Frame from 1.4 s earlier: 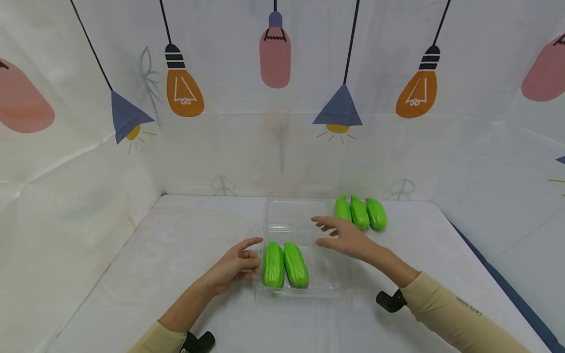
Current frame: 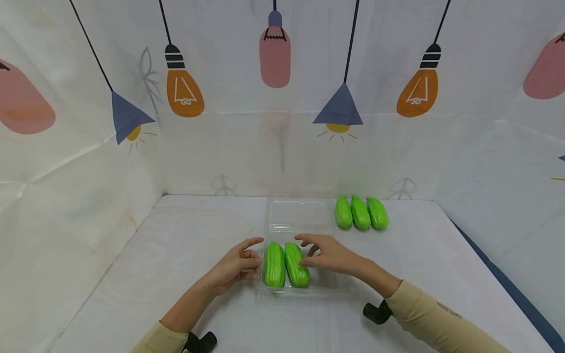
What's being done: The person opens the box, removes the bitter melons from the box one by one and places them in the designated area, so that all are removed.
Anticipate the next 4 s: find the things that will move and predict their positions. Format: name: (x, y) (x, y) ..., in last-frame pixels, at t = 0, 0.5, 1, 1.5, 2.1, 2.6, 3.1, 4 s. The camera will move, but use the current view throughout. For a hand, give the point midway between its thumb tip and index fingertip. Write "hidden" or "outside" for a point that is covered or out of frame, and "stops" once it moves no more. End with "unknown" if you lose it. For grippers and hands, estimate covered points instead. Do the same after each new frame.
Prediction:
green bitter melon: (297, 266) (297, 265) (298, 266) (300, 263) (300, 262) (301, 258) (305, 255) (316, 248)
right hand: (297, 253) (292, 257) (290, 262) (292, 259) (294, 258) (295, 254) (300, 252) (311, 243)

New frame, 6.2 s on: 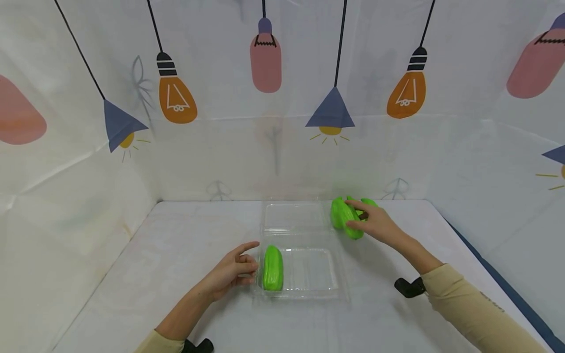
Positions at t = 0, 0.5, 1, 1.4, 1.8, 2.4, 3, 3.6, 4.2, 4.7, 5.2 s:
green bitter melon: (348, 220) (357, 216) (366, 210) (373, 208) (380, 206) (390, 208) (389, 211) stops
right hand: (349, 214) (358, 209) (370, 203) (377, 202) (383, 200) (393, 202) (393, 205) stops

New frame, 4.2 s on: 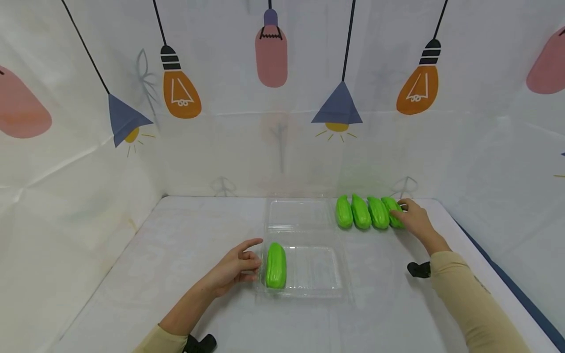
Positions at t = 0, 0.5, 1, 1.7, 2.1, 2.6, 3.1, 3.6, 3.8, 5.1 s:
right hand: (399, 208) (400, 208) (401, 207) (400, 202) (390, 198) (370, 199) (347, 207) (322, 223) (316, 227) (279, 261)

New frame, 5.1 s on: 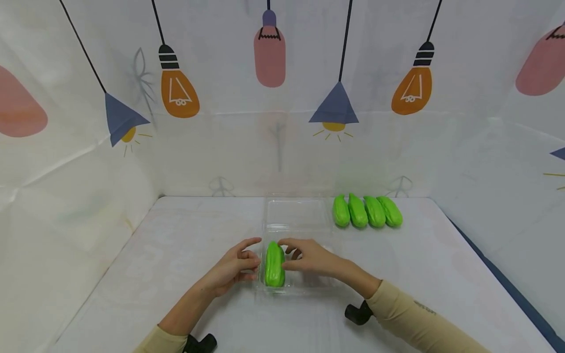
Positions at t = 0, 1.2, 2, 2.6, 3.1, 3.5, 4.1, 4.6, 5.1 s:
green bitter melon: (275, 265) (272, 264) (277, 262) (289, 258) (297, 253) (304, 250) (315, 239) (327, 228) (342, 218)
right hand: (278, 259) (268, 258) (273, 257) (287, 250) (295, 247) (302, 244) (317, 234) (330, 223) (346, 214)

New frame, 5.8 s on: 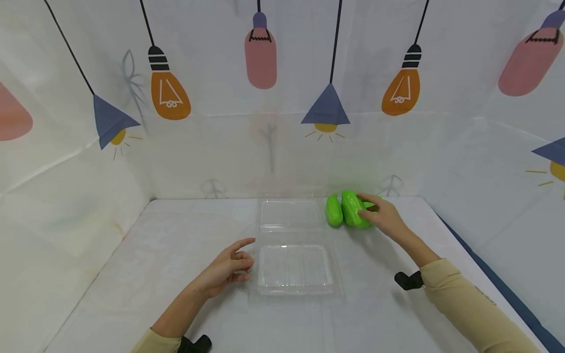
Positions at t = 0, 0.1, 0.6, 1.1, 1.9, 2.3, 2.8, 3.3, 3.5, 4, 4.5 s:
green bitter melon: (354, 210) (357, 208) (377, 202) (398, 202) (400, 209) stops
left hand: (253, 252) (253, 253) (253, 253) (253, 254) (253, 255) (254, 254) (253, 252) (253, 251) (252, 251) (247, 251) (238, 247)
right hand: (362, 204) (365, 203) (385, 195) (406, 196) (412, 203) (411, 204) (408, 203) (407, 202) (409, 202) (410, 200) (398, 201)

